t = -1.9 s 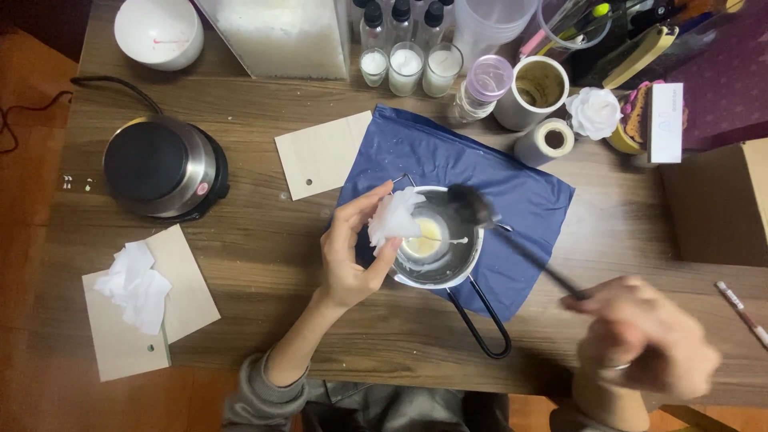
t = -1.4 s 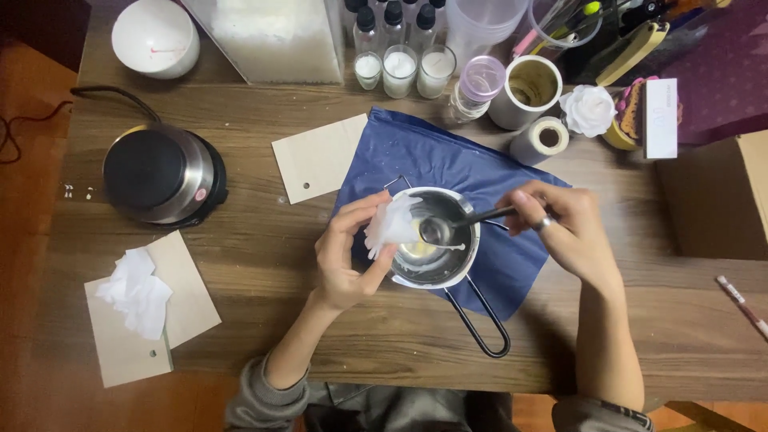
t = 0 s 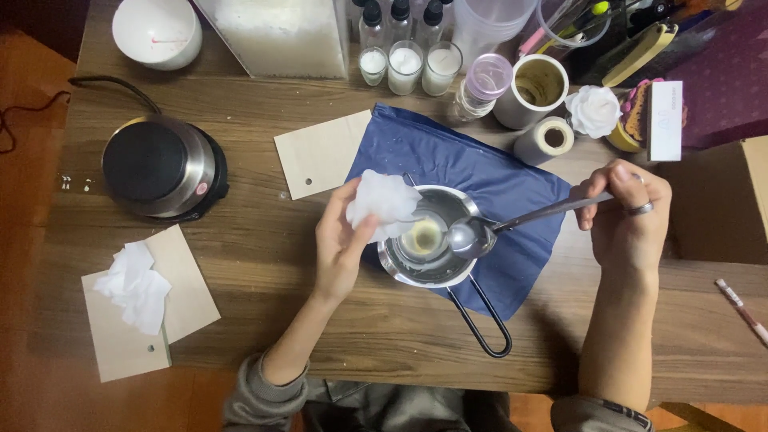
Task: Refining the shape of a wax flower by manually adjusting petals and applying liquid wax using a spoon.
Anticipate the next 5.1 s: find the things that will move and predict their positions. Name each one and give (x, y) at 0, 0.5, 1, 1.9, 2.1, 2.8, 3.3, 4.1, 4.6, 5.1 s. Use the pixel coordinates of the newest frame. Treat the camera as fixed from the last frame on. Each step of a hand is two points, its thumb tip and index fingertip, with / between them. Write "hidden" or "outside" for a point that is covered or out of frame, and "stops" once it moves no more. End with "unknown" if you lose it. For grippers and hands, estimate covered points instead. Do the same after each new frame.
white wax flower: (383, 205) (388, 214) (390, 222) (391, 220) (391, 220) (391, 219) (394, 219) (391, 225) (393, 225) (399, 233)
long-handled metal spoon: (528, 217) (544, 232) (506, 218) (499, 240) (499, 243) (487, 258) (529, 235) (458, 221) (466, 217) (466, 217)
left hand: (374, 216)/(364, 181) (385, 224)/(379, 199) (395, 229)/(388, 208) (396, 226)/(387, 206) (395, 227)/(385, 205) (395, 227)/(383, 206) (393, 230)/(381, 208) (393, 235)/(377, 213) (396, 234)/(380, 213) (405, 248)/(386, 220)
right hand: (614, 167)/(591, 196) (649, 181)/(624, 209) (593, 189)/(569, 213) (579, 241)/(549, 256) (578, 251)/(548, 260) (562, 300)/(531, 287) (629, 276)/(607, 281) (495, 198)/(498, 185) (438, 255)/(442, 249) (447, 255)/(440, 257)

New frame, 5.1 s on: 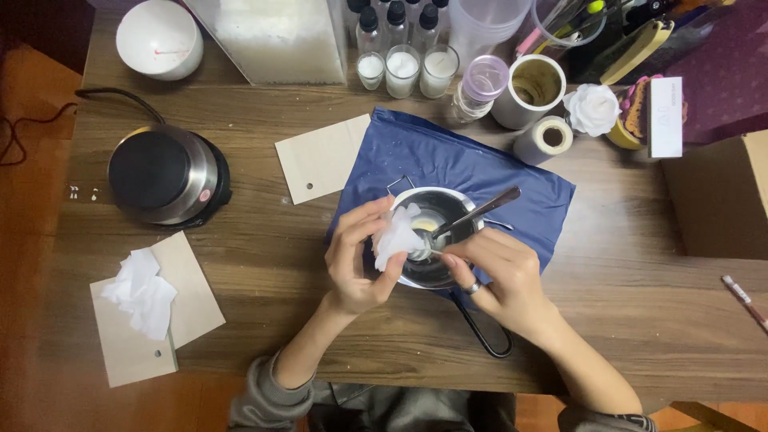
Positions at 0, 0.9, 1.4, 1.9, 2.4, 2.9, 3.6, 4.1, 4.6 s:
white wax flower: (397, 236) (399, 245) (400, 235) (401, 229) (390, 222) (389, 213) (387, 212) (383, 216) (382, 223)
left hand: (404, 251)/(384, 224) (409, 260)/(395, 233) (409, 251)/(383, 210) (374, 246)/(368, 181) (387, 239)/(386, 198) (387, 229)/(377, 184) (381, 227)/(372, 185) (375, 224)/(372, 184) (376, 235)/(373, 192)
right hand: (445, 257)/(439, 259) (446, 258)/(441, 260) (427, 245)/(435, 247) (426, 223)/(436, 233) (428, 232)/(433, 237) (436, 240)/(440, 242) (489, 192)/(490, 184) (479, 204)/(477, 193) (483, 187)/(474, 194)

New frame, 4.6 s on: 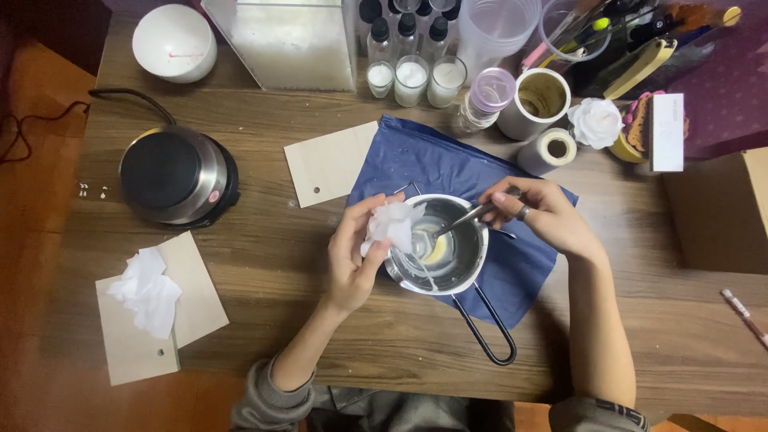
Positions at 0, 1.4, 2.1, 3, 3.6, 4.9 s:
long-handled metal spoon: (466, 218) (522, 223) (518, 239) (509, 254) (500, 272) (488, 280)
right hand: (491, 195)/(480, 201) (603, 206)/(581, 213) (586, 236)/(569, 242) (574, 270)/(557, 268) (559, 309)/(542, 300) (544, 342)/(531, 323)

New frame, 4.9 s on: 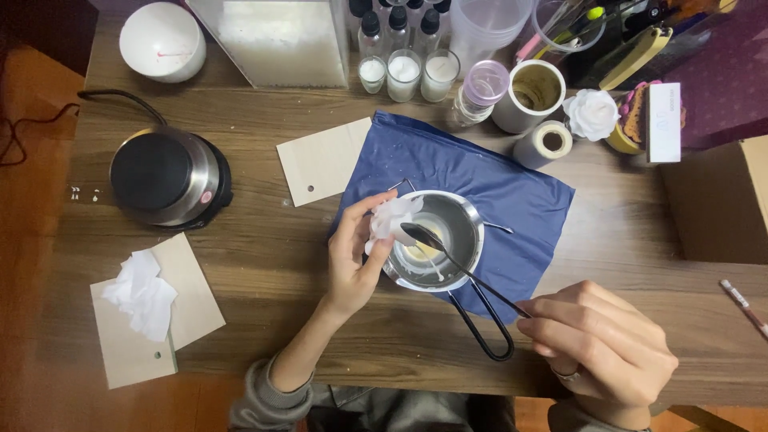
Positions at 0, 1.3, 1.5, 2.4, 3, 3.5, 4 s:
white wax flower: (392, 223) (388, 221) (388, 221) (391, 225) (390, 229) (393, 235) (396, 248)
long-handled metal spoon: (480, 282) (470, 286) (489, 284) (471, 224) (469, 214) stops
left hand: (391, 234)/(385, 197) (386, 233)/(378, 197) (384, 233)/(376, 196) (387, 237)/(378, 197) (387, 243)/(376, 201) (390, 250)/(377, 217) (393, 267)/(374, 235)
right hand: (536, 346)/(524, 324) (523, 345)/(515, 332) (559, 356)/(547, 342) (500, 204)/(492, 215) (495, 201)/(501, 191) (407, 272)/(411, 258) (405, 278)/(414, 291)

